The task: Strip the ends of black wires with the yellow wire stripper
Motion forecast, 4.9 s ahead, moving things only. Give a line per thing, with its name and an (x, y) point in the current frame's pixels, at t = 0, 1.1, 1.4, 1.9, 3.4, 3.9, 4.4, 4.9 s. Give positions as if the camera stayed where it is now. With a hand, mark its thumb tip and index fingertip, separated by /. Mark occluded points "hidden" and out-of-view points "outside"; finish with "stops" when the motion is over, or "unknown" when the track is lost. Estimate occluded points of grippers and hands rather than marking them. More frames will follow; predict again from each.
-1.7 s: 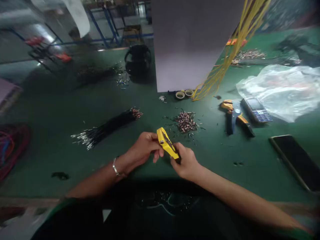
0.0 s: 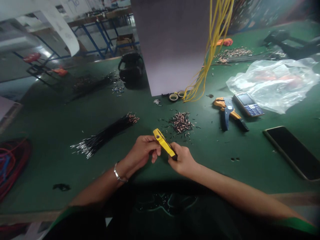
yellow wire stripper: (165, 143) (176, 134) (177, 133) (177, 133) (177, 133) (173, 139) (172, 141) (171, 142)
black wire: (154, 141) (158, 139) (158, 139) (157, 138) (154, 133) (160, 140) (160, 141) (159, 143)
left hand: (162, 147)/(160, 151) (160, 141)/(162, 142) (159, 141)/(162, 140) (158, 140)/(160, 139) (155, 133)/(155, 132) (162, 141)/(161, 139) (164, 143)/(163, 142) (164, 144)/(165, 145)
right hand: (171, 157)/(171, 155) (173, 152)/(172, 144) (174, 151)/(172, 144) (174, 151)/(172, 144) (174, 151)/(171, 143) (171, 157)/(170, 149) (169, 159)/(167, 150) (167, 158)/(167, 151)

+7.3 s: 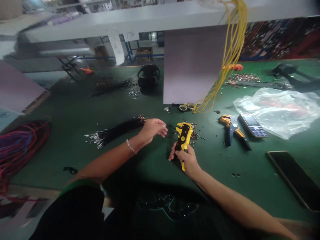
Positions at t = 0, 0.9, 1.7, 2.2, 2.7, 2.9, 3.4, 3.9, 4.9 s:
black wire: (164, 125) (132, 113) (126, 125) (140, 121) (126, 116) (116, 113) (127, 121) hidden hidden
left hand: (166, 127)/(166, 126) (134, 114)/(136, 112) (126, 126)/(128, 125) (141, 124)/(144, 125) (128, 112)/(130, 111) (119, 103)/(120, 102) (129, 120)/(130, 117) (128, 130)/(132, 124) (127, 125)/(130, 122)

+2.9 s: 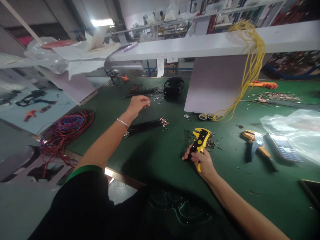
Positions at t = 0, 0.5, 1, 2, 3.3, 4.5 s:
black wire: (146, 111) (152, 119) hidden hidden hidden hidden
black wire: hidden hidden hidden hidden (153, 113) (149, 127)
left hand: (149, 103)/(150, 102) (154, 118)/(154, 116) (150, 127)/(154, 122) (150, 122)/(153, 121) (156, 104)/(158, 105) (151, 125)/(152, 127)

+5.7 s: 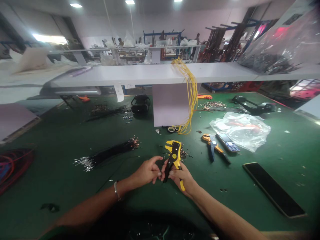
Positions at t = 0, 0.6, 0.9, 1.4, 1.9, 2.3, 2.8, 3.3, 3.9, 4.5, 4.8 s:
yellow wire stripper: (175, 156) (177, 154) (179, 154) (180, 155) (175, 160) (176, 160) (175, 161) (176, 160) (173, 162) stops
black wire: (160, 171) (157, 170) (160, 170) (159, 156) (161, 153) (159, 153) (158, 153) (160, 157) (165, 163) stops
left hand: (159, 174)/(163, 160) (157, 171)/(159, 174) (158, 171)/(162, 173) (158, 157)/(160, 159) (159, 155)/(161, 157) (157, 154)/(160, 157) (157, 155)/(160, 157) (158, 159)/(162, 161) (164, 165)/(169, 169) (165, 166)/(168, 171) (165, 166)/(170, 169)
right hand: (170, 174)/(168, 163) (173, 171)/(170, 161) (174, 171)/(171, 160) (175, 171)/(174, 161) (171, 176)/(169, 165) (171, 175)/(170, 165) (170, 176)/(169, 166) (171, 175)/(170, 166) stops

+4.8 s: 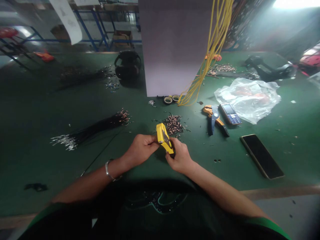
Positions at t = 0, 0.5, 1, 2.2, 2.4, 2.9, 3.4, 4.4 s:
yellow wire stripper: (166, 140) (165, 138) (171, 132) (174, 136) (173, 139) (173, 141) (173, 141) (172, 143)
black wire: (157, 142) (157, 139) (159, 135) (148, 127) (148, 129) stops
left hand: (158, 144)/(164, 147) (158, 142)/(160, 148) (158, 137)/(160, 138) (147, 128)/(149, 128) (147, 129)/(149, 131) (146, 131)/(148, 133) stops
right hand: (168, 153)/(166, 142) (168, 151)/(167, 145) (170, 145)/(171, 143) (176, 156)/(167, 145) (176, 160)/(165, 148) (174, 162)/(165, 151) (174, 161)/(166, 151) (170, 163)/(170, 158)

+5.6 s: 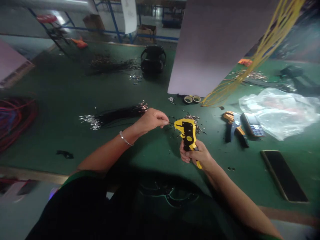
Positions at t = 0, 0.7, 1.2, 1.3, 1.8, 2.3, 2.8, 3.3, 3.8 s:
yellow wire stripper: (189, 137) (191, 131) (188, 132) (189, 132) (188, 133) (185, 132) (183, 135) (182, 135) (180, 136)
black wire: (169, 122) (172, 127) (175, 134) (176, 135) (178, 135) (177, 135) (174, 137) (171, 137) (169, 139)
left hand: (167, 123)/(167, 124) (169, 128)/(172, 132) (172, 133)/(172, 140) (172, 134)/(172, 140) (175, 137)/(177, 142) (175, 137)/(173, 146) (177, 138)/(176, 145) stops
right hand: (183, 155)/(183, 148) (183, 148)/(182, 136) (181, 148)/(180, 137) (181, 148)/(180, 137) (181, 146)/(181, 141) (184, 147)/(185, 136) (185, 148)/(185, 138) stops

